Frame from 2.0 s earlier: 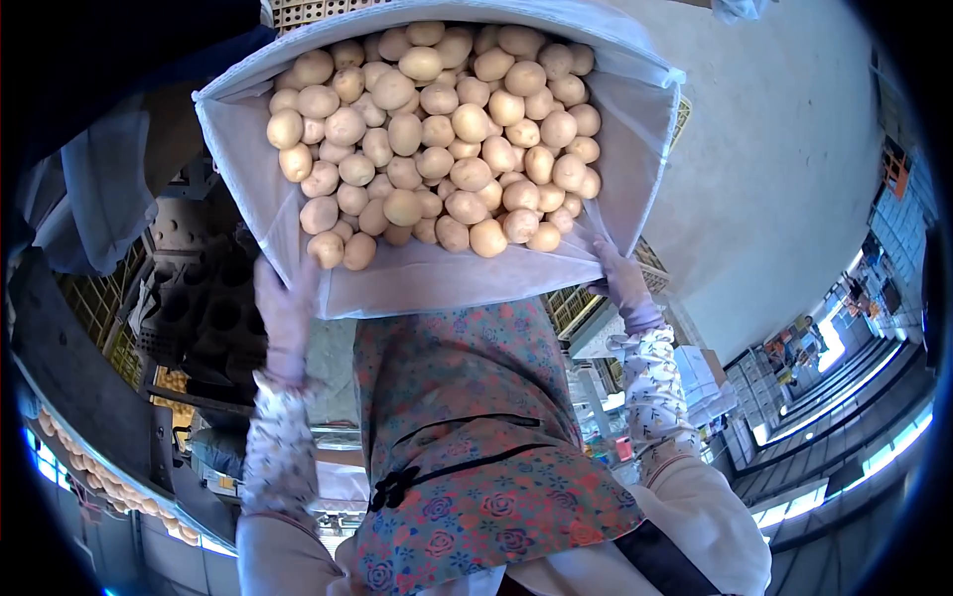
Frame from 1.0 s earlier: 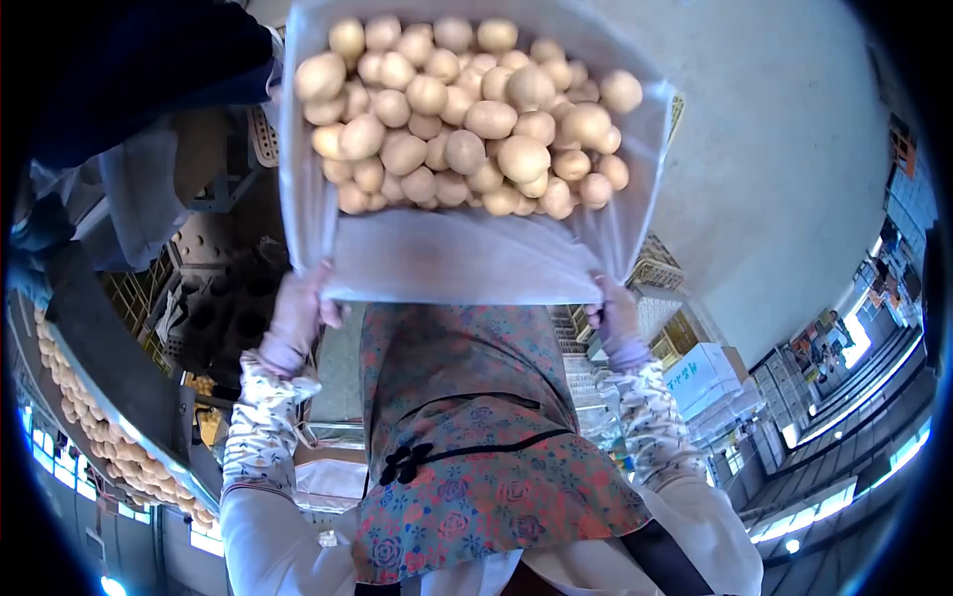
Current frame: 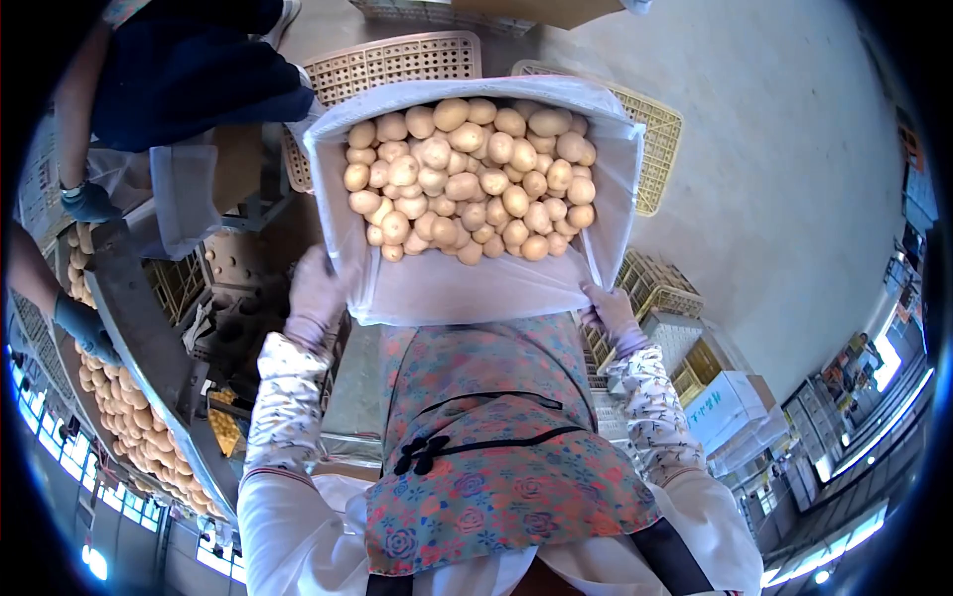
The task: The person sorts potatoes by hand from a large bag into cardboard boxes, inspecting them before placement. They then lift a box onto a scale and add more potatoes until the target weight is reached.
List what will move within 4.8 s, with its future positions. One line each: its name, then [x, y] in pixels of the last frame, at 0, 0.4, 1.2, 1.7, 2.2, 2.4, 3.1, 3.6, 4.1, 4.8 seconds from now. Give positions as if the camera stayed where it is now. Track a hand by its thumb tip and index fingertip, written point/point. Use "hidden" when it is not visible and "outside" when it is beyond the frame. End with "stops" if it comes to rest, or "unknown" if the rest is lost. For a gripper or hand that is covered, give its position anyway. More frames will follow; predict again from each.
white-lined cardboard box of potatoes: [471, 197] [475, 198] [469, 191] [459, 184] [469, 187] [472, 189] [477, 189] [477, 196] [466, 177] [428, 149]
left hand: [361, 264]/[336, 252] [329, 132]/[313, 137] [383, 120]/[352, 115] [369, 118]/[342, 116] [373, 118]/[343, 114] [373, 119]/[345, 113] [370, 120]/[344, 113] [365, 122]/[344, 114] [354, 159]/[341, 145] [339, 213]/[310, 180]
right hand: [583, 285]/[582, 302] [613, 139]/[634, 137] [619, 133]/[627, 142] [554, 159]/[575, 129] [379, 250]/[381, 200] [420, 280]/[407, 240] [378, 294]/[383, 252] [583, 284]/[592, 291] [604, 241]/[597, 244] outside/[531, 5]

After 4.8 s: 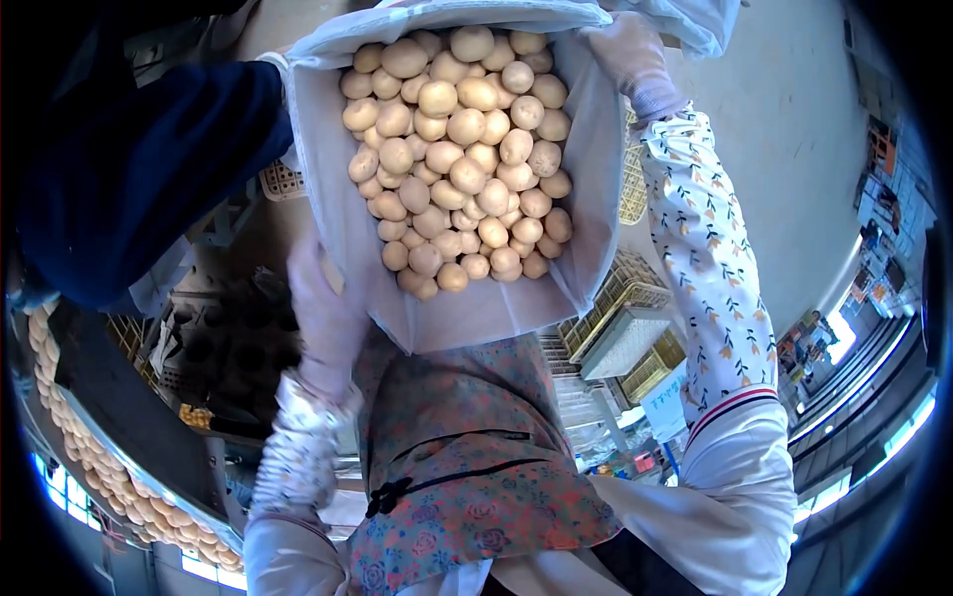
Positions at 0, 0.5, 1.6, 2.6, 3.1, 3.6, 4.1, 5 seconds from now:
white-lined cardboard box of potatoes: [454, 173] [472, 183] [484, 175] [463, 177] [465, 168] [456, 177] [458, 177] [465, 177]
left hand: [368, 262]/[324, 217] [301, 58]/[291, 45] [414, 47]/[367, 36] [403, 43]/[354, 42] [402, 45]/[350, 40] [399, 38]/[353, 36] [395, 41]/[346, 43] [387, 43]/[340, 43]
right hand: [580, 19]/[591, 24] [568, 25]/[558, 19] [596, 55]/[572, 28] [394, 114]/[405, 90] [457, 277]/[453, 253] [372, 98]/[388, 58] [412, 204]/[420, 185] [475, 65]/[492, 42]

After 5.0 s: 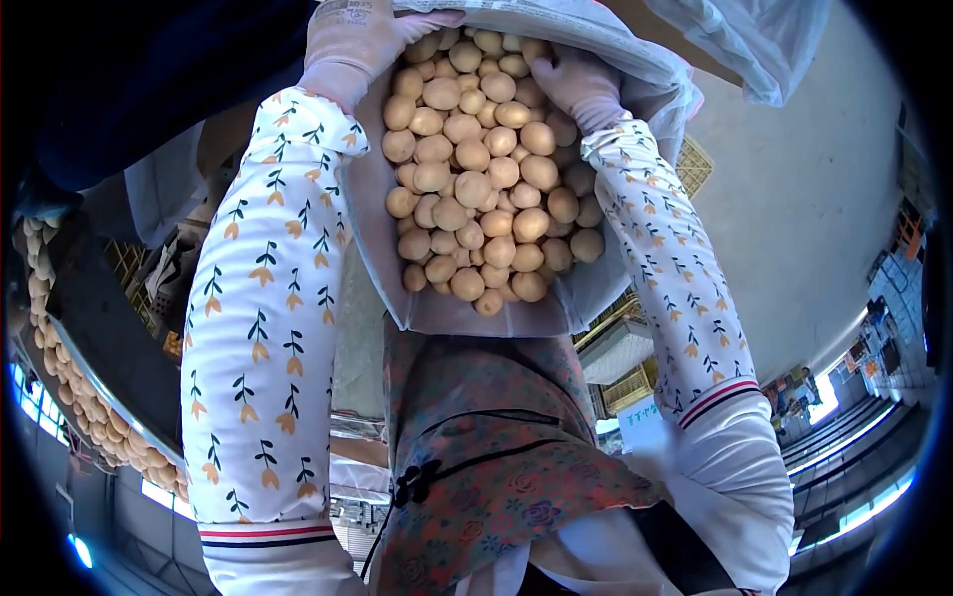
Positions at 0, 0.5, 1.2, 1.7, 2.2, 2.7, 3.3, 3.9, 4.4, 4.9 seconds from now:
white-lined cardboard box of potatoes: [499, 168] [504, 167] [498, 176] [509, 175] [441, 134] [445, 138] [505, 174] [501, 178] [495, 182] [492, 186]
round yellow potato: hidden hidden hidden [500, 248] [622, 378] hidden hidden hidden hidden hidden
left hand: [447, 15]/[398, 5] [451, 11]/outside [445, 19]/[399, 9] [434, 17]/outside outside outside [444, 17]/outside [454, 20]/[419, 2] stops
right hand: [532, 54]/[554, 34] [465, 177]/[470, 164] [392, 159]/[385, 138] [519, 263]/[490, 208] [633, 378]/[630, 360] [643, 378]/[648, 362] [524, 123]/[542, 101] [527, 189]/[532, 187] [537, 36]/[565, 20] [507, 71]/[524, 52]

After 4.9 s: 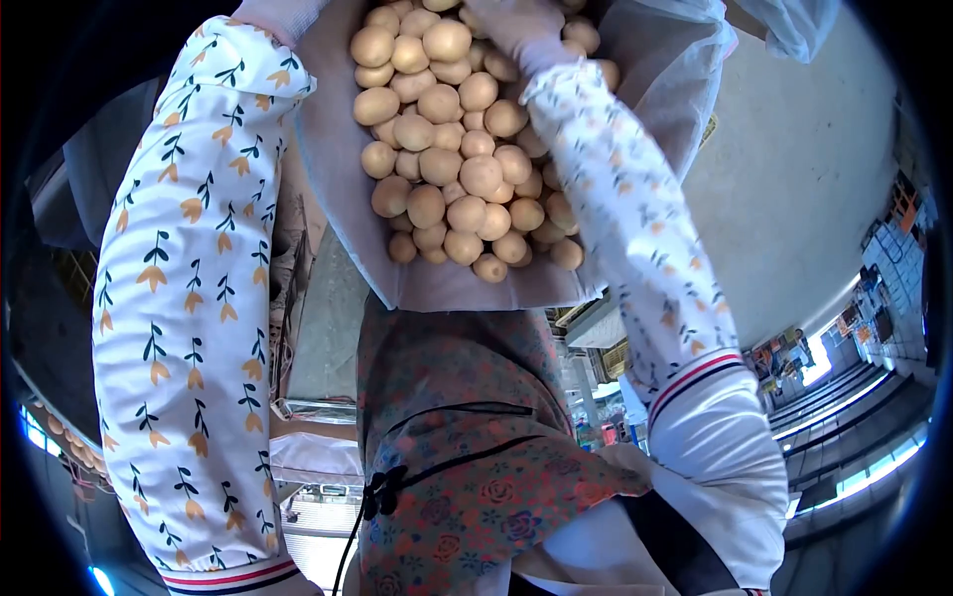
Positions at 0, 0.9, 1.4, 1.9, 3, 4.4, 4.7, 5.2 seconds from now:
right hand: [499, 3]/outside [487, 17]/[497, 5] [394, 112]/[426, 106] [498, 288]/[489, 262] [473, 244]/[466, 206] [511, 84]/[519, 57] [528, 90]/[537, 69] [516, 201]/[495, 112]

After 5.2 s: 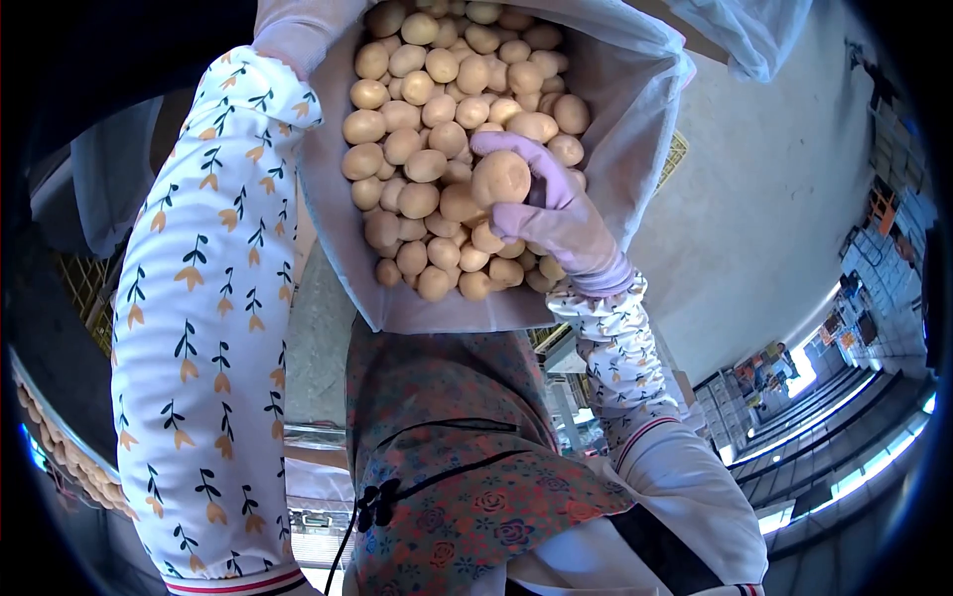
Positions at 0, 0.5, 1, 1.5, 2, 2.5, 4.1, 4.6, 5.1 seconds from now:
round yellow potato: [500, 179] [528, 191] [560, 202] hidden hidden hidden hidden hidden hidden
right hand: [493, 224]/[476, 148] [528, 222]/[510, 158] [584, 172]/[535, 171] [509, 240]/[509, 242] [479, 45]/[497, 51] [403, 279]/[399, 249] unknown

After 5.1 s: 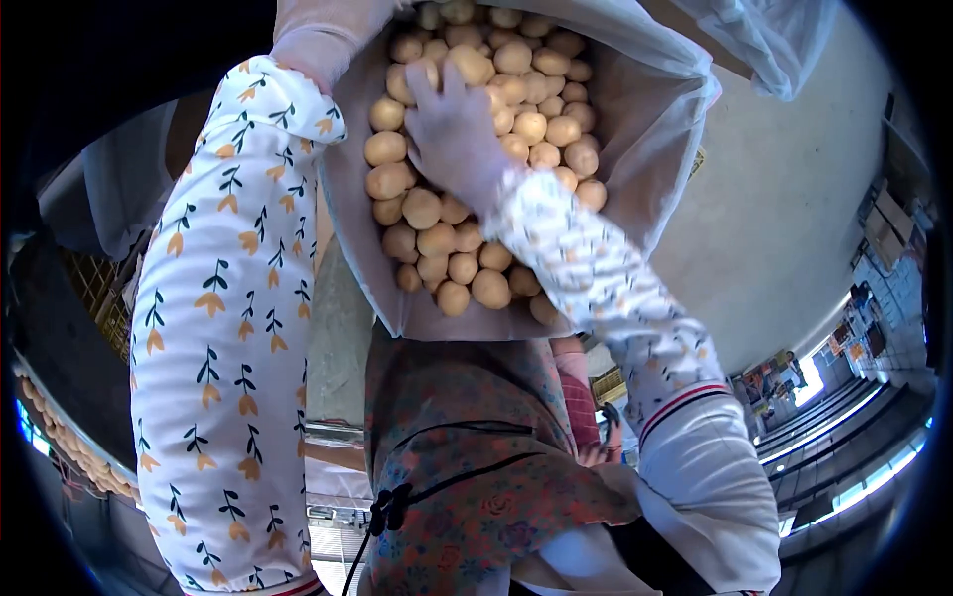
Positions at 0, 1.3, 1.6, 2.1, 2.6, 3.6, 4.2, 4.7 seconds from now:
white-lined cardboard box of potatoes: [503, 161] [506, 153] [505, 149] [504, 148] [507, 160] [529, 203] [497, 158] [526, 187]
left hand: outside outside outside outside outside [388, 124]/[312, 61] [393, 298]/[378, 290] [476, 329]/[462, 314]
right hand: [412, 138]/[414, 104] [502, 242]/[506, 188] [532, 241]/[535, 213] [518, 110]/[530, 64] [524, 277]/[549, 223] [587, 327]/[636, 306] [551, 295]/[540, 301] [627, 287]/[614, 295]

